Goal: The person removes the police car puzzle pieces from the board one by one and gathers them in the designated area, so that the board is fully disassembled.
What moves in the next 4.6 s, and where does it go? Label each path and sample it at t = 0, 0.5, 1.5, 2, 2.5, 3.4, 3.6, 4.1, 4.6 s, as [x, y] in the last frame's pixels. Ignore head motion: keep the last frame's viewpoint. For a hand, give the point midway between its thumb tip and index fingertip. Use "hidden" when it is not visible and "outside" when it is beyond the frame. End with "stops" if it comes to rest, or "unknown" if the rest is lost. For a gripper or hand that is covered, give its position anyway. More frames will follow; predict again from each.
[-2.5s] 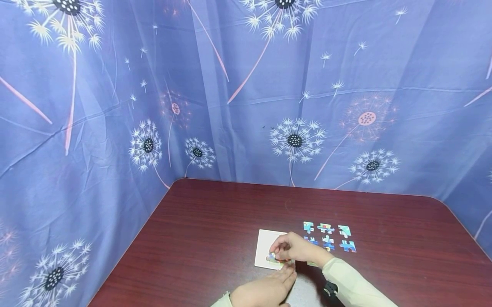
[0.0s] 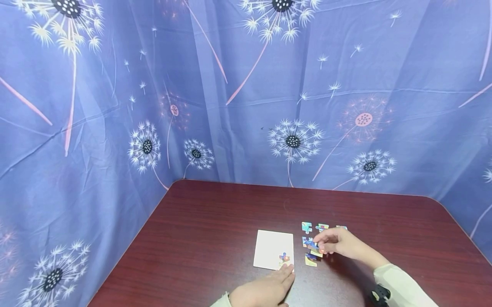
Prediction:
blue, red and yellow puzzle edge piece: [314, 249] [328, 260] [329, 260] stops
left hand: [294, 290] [294, 291] [294, 292] [294, 292] [296, 293] [285, 271] [278, 262] [266, 247] [265, 247]
right hand: [320, 245] [333, 254] [331, 256] [331, 256] [330, 256] [315, 250] [311, 249] [298, 249] [289, 255]

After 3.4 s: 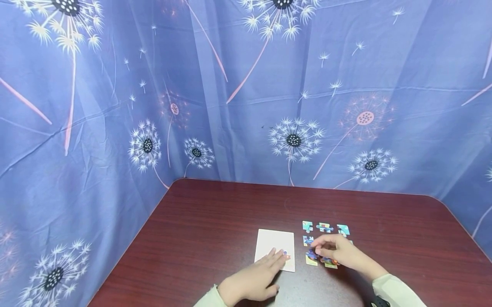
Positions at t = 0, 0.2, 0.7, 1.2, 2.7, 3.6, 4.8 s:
blue and yellow puzzle corner piece: [287, 256] [287, 256] [287, 256] [286, 256] [286, 257] [287, 259] [327, 248]
left hand: [286, 271] [279, 261] [266, 246] stops
right hand: [316, 249] [312, 248] [298, 248] [290, 254] [290, 259] [289, 256] [330, 243]

